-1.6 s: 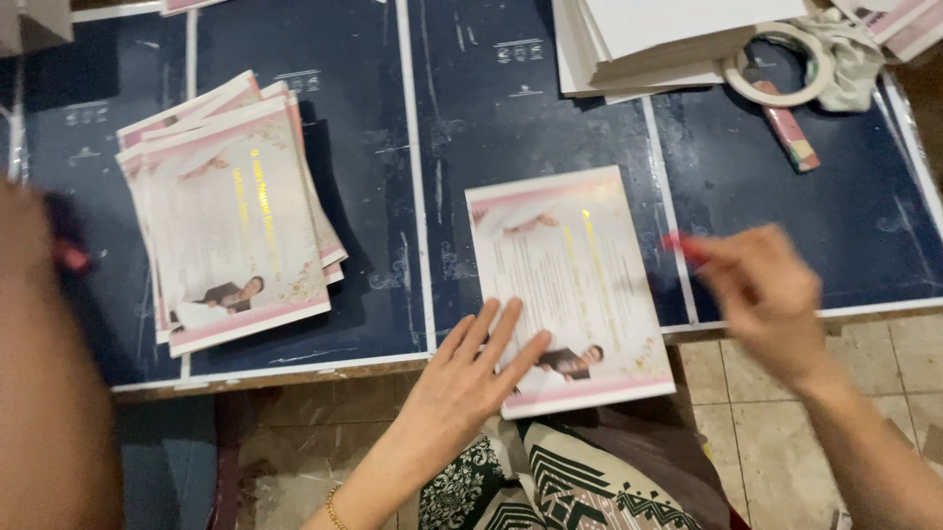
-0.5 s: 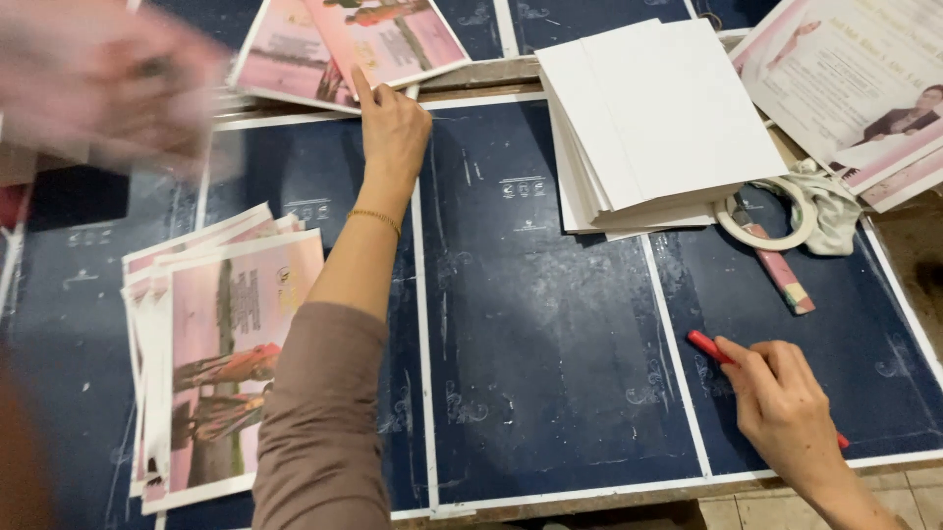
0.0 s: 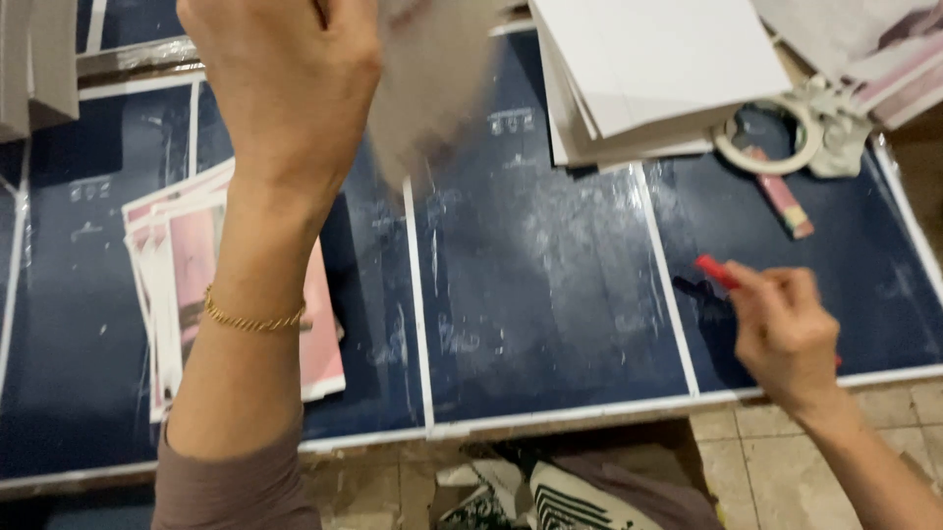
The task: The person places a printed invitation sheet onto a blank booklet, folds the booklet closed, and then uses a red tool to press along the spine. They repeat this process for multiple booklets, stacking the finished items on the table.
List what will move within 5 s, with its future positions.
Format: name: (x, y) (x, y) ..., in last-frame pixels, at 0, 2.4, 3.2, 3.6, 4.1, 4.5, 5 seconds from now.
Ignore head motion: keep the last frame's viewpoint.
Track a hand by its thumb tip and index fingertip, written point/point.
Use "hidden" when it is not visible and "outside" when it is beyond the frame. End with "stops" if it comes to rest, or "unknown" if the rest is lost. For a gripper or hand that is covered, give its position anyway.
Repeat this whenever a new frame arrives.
red pen-shaped tool: (766, 312) hidden (655, 362) (655, 362) (660, 471) (718, 431) (697, 404)
pink printed invitation: (430, 81) (601, 305) (599, 296) (599, 296) (599, 296) (627, 286) (624, 279)
left hand: outside/(352, 17) (446, 385)/(440, 341) (445, 395)/(435, 348) (457, 400)/(452, 342) (482, 431)/(460, 356) (496, 415)/(476, 346) (474, 377)/(474, 339)

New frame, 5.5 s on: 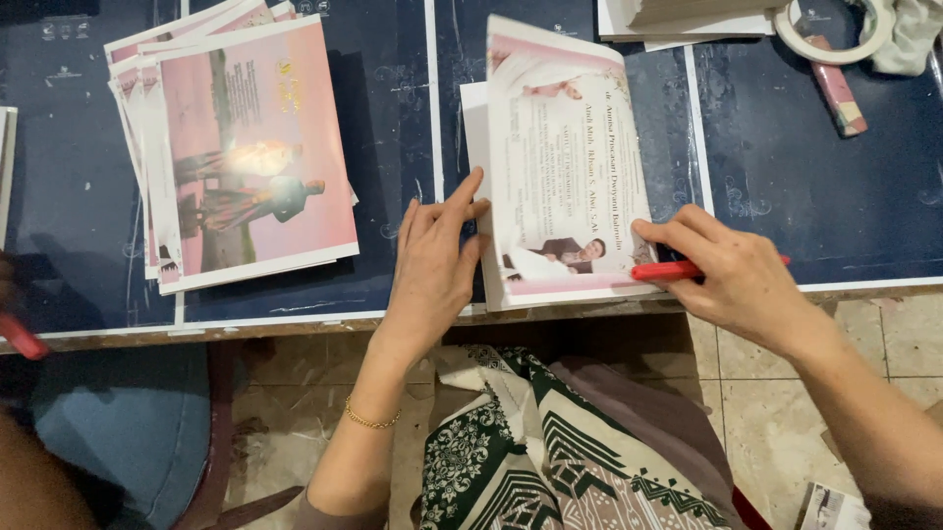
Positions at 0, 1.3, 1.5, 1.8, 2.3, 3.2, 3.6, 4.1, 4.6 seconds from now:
red pen-shaped tool: (707, 266) (661, 287) (647, 125) (494, 188) (666, 288) (755, 180) (757, 177) (757, 176) (762, 171)
pink printed invitation: (567, 169) (557, 189) (559, 191) (559, 191) (565, 187) (226, 178) stops
left hand: (476, 242)/(477, 175) (504, 302)/(488, 217) (504, 302)/(486, 214) (502, 297)/(465, 202) (506, 273)/(506, 187) outside outside outside outside
right hand: (676, 271)/(640, 230) (610, 273)/(593, 262) (593, 118)/(572, 111) (465, 172)/(428, 157) (635, 282)/(592, 266) (717, 166)/(704, 136) (716, 167)/(703, 137) (717, 164)/(705, 133) (721, 156)/(707, 127)

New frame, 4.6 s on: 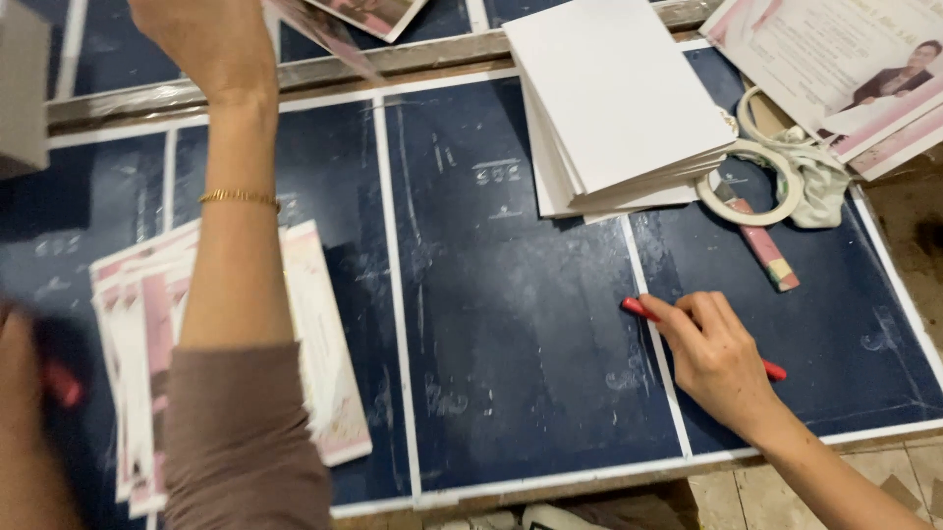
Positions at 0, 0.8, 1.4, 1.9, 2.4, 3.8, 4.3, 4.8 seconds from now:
red pen-shaped tool: (703, 339) (541, 469) outside outside (593, 507) hidden (714, 397) (663, 428)
pink printed invitation: (317, 32) (500, 375) (530, 468) (541, 451) (562, 445) (601, 401) (598, 482) (598, 482)
blank white card insert: hidden hidden hidden hidden hidden hidden (506, 337) (507, 380)
left hand: outside/(225, 6) (365, 404)/(354, 368) outside/(477, 496) outside/(486, 478) outside/(508, 470) (446, 497)/(437, 439) (452, 475)/(425, 402) (443, 480)/(430, 431)
right hand: (664, 319)/(645, 295) (481, 504)/(481, 449) outside outside outside unknown

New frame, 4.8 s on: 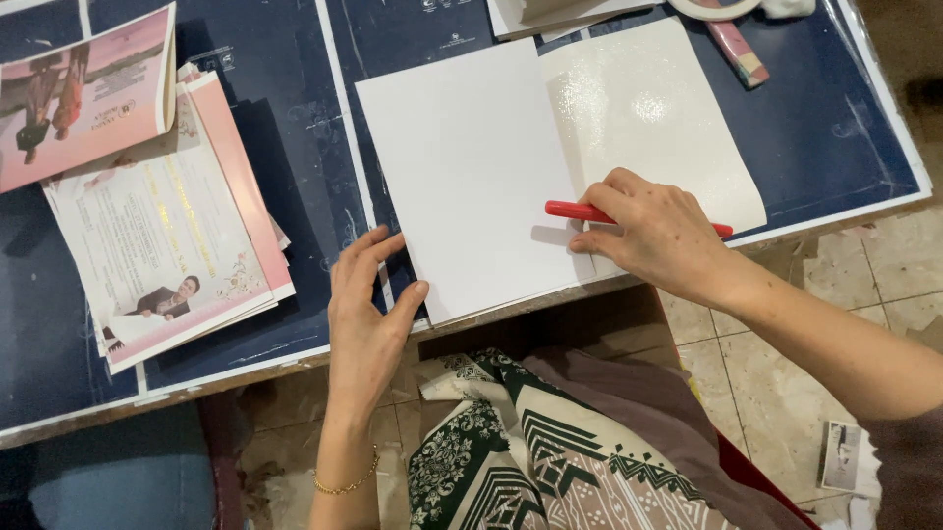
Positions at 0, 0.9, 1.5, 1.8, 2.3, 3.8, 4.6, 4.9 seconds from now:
red pen-shaped tool: (637, 219) (636, 215) (710, 347) (665, 260) (624, 237) (485, 78) (716, 168) (713, 180)
pink printed invitation: (575, 159) (575, 159) (575, 159) (520, 176) (476, 191) (492, 178) (503, 286) (194, 290)
blank white card insert: (474, 180) (476, 194) (489, 227) (489, 227) hidden hidden hidden hidden
left hand: (422, 287)/(403, 241) (447, 303)/(424, 235) (446, 332)/(431, 261) (446, 272)/(446, 230) (461, 283)/(438, 223) (460, 285)/(439, 222) (369, 345)/(363, 327) (58, 267)/(35, 243)
right hand: (576, 242)/(584, 215) (575, 240)/(573, 204) (672, 334)/(670, 343) (639, 253)/(594, 254) (558, 264)/(544, 218) (421, 84)/(424, 96) (668, 142)/(660, 126) (659, 148)/(650, 137)

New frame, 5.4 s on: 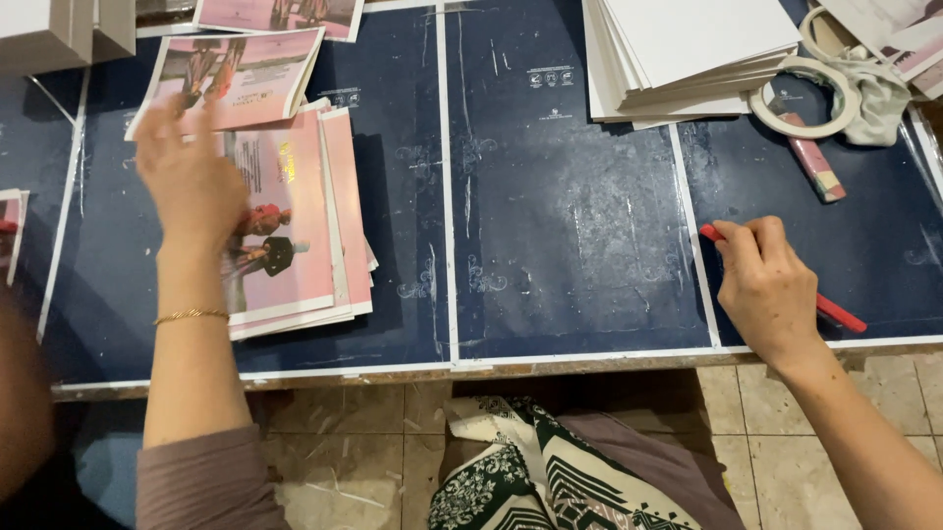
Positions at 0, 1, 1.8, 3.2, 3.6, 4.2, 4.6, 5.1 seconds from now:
red pen-shaped tool: (782, 277) (728, 326) (669, 390) hidden (781, 204) (716, 310) (713, 311) (688, 465)
pink printed invitation: (230, 82) (617, 227) (626, 272) (641, 244) (641, 264) stops
blank white card insert: hidden hidden hidden hidden (595, 149) (547, 243) (541, 260) (549, 275)
left hand: (211, 169)/(212, 108) (521, 278)/(561, 245) (563, 361)/(551, 315) (473, 329)/(468, 284) (512, 286)/(492, 235) (475, 315)/(468, 263) (471, 312)/(478, 269) (506, 359)/(494, 292)
right hand: (729, 240)/(722, 230) (640, 317)/(648, 280) (628, 381)/(627, 400) unknown

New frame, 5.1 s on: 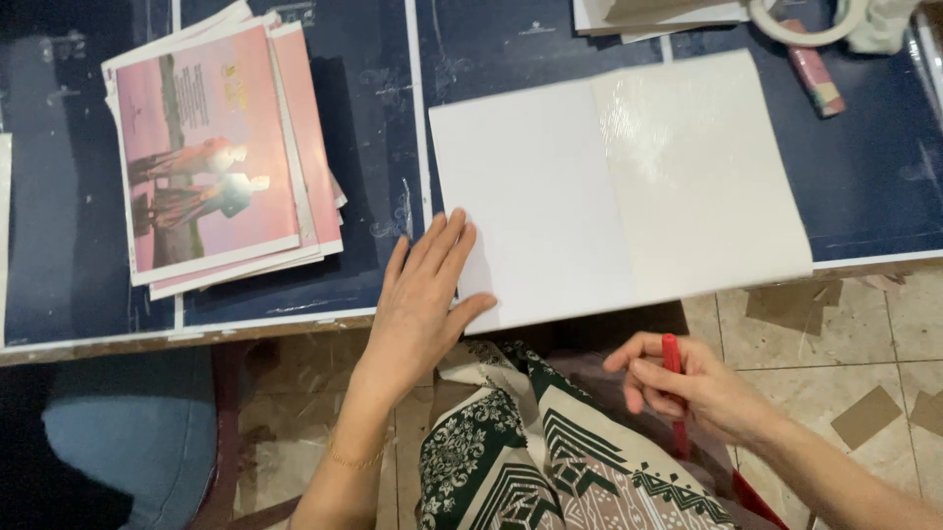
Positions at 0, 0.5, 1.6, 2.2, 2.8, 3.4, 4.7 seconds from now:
red pen-shaped tool: (675, 395) (713, 260) (666, 105) (640, 128) (766, 199) (763, 191) (600, 304)
pink printed invitation: (619, 191) (570, 153) (558, 179) (558, 179) (520, 230) (235, 134) (237, 135)
pink printed invitation: outside outside outside outside outside outside (545, 145)
left hand: (488, 299)/(472, 228) (487, 232)/(488, 203) (510, 282)/(493, 209) (510, 278)/(492, 210) (395, 295)/(475, 257) (253, 84)/(233, 38) (470, 216)/(480, 220)
right hand: (637, 362)/(613, 363) (680, 256)/(624, 235) (607, 92)/(616, 100) (584, 118)/(586, 125) (728, 163)/(729, 163) (724, 159)/(727, 161) (539, 299)/(530, 271)

